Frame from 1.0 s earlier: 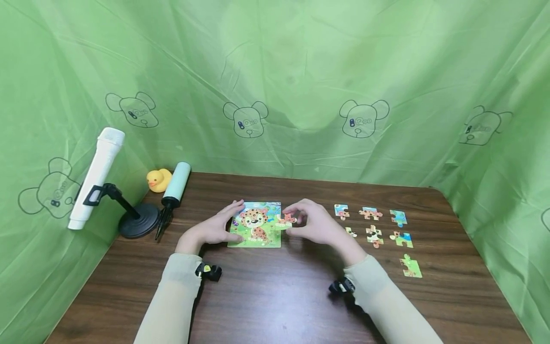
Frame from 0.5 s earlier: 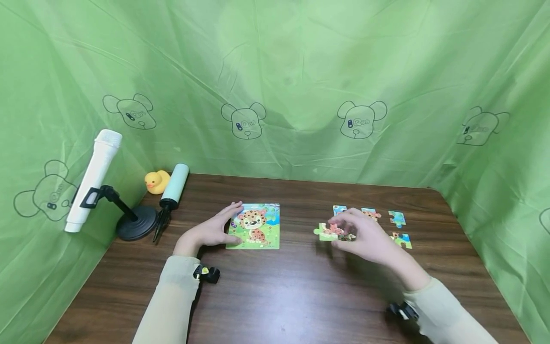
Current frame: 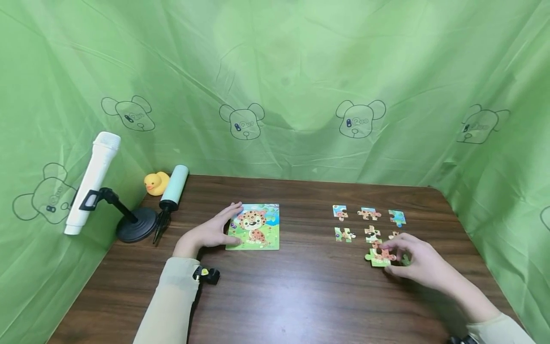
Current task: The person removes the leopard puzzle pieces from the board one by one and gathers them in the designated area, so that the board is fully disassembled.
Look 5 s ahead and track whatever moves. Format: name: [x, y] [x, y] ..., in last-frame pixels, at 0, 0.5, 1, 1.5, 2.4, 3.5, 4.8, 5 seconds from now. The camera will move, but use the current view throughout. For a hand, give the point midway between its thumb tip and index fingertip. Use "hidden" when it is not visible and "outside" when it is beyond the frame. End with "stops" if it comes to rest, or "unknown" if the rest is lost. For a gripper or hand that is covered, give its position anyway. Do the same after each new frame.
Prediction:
right hand: [383, 261] [383, 265] [384, 266] [382, 262] [283, 229] [243, 237] stops

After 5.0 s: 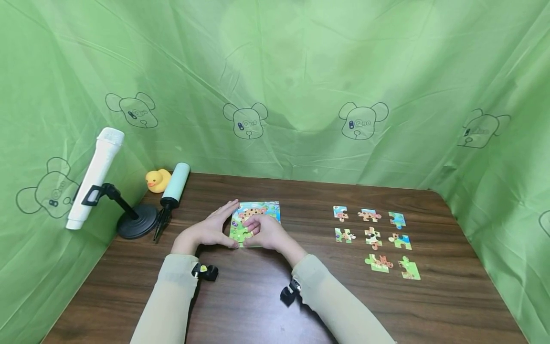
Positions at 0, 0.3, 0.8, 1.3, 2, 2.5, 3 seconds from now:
green corner puzzle piece: [241, 234] [241, 234] [244, 231] [262, 229] [323, 245] [347, 256] [348, 259]
right hand: [241, 239] [241, 239] [245, 233] [264, 231] [328, 250] [352, 261] [354, 263]

